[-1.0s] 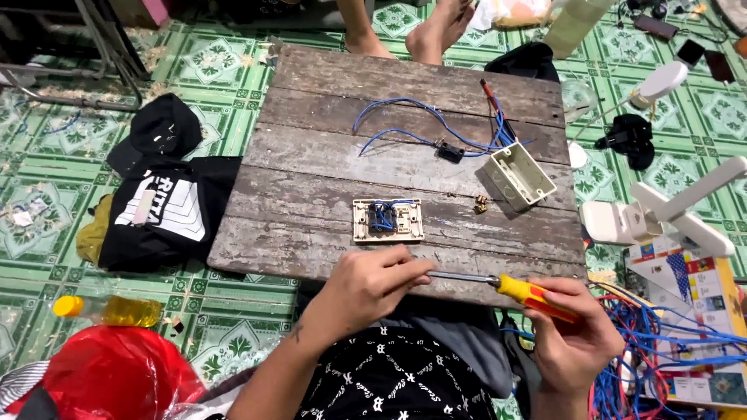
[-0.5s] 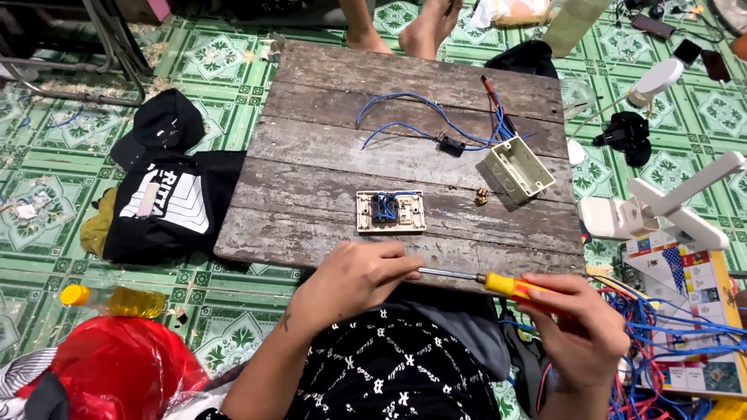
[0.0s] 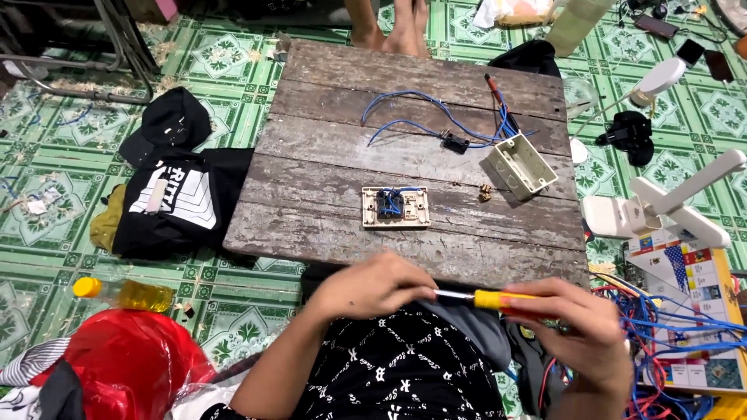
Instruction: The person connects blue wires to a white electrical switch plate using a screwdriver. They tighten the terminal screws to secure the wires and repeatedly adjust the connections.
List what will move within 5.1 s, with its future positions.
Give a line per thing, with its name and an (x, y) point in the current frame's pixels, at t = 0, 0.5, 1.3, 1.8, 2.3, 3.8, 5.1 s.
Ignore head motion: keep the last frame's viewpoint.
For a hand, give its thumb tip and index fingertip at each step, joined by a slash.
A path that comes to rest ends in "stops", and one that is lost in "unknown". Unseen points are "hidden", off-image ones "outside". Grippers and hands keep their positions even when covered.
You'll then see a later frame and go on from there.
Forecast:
red and yellow screwdriver: (481, 299) (633, 308) (611, 277) (579, 269) (545, 263) (554, 259) (554, 250)
white switch plate with blue wires: (396, 207) (396, 207) (413, 216) (437, 251) (438, 257) stops
left hand: (431, 294)/(432, 305) (395, 242)/(376, 161) (411, 231)/(406, 202) (431, 270)/(432, 233) (435, 279)/(433, 242) stops
right hand: (509, 319)/(507, 304) (708, 331)/(709, 304) (684, 303)/(698, 280) (652, 293)/(674, 275) (597, 263)/(621, 260) (610, 273)/(594, 245) (636, 272)/(645, 216)

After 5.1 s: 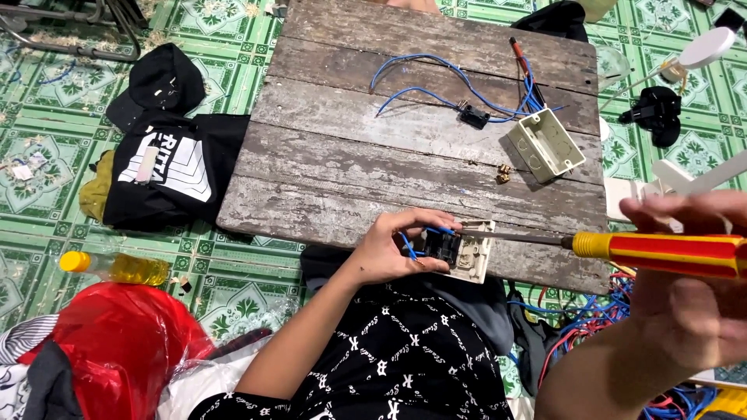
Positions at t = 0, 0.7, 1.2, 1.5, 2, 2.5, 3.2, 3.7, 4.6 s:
red and yellow screwdriver: (589, 244) (586, 246) (586, 252) (591, 241) (602, 239) (596, 236) (599, 240) (600, 237) (604, 234)
right hand: (691, 276)/(707, 211) (688, 273)/(693, 229) (674, 273)/(677, 249) (681, 248)/(677, 226) (697, 245)/(693, 218) (690, 240)/(687, 219) (696, 245)/(696, 214) (695, 242)/(692, 213) (705, 247)/(704, 204)

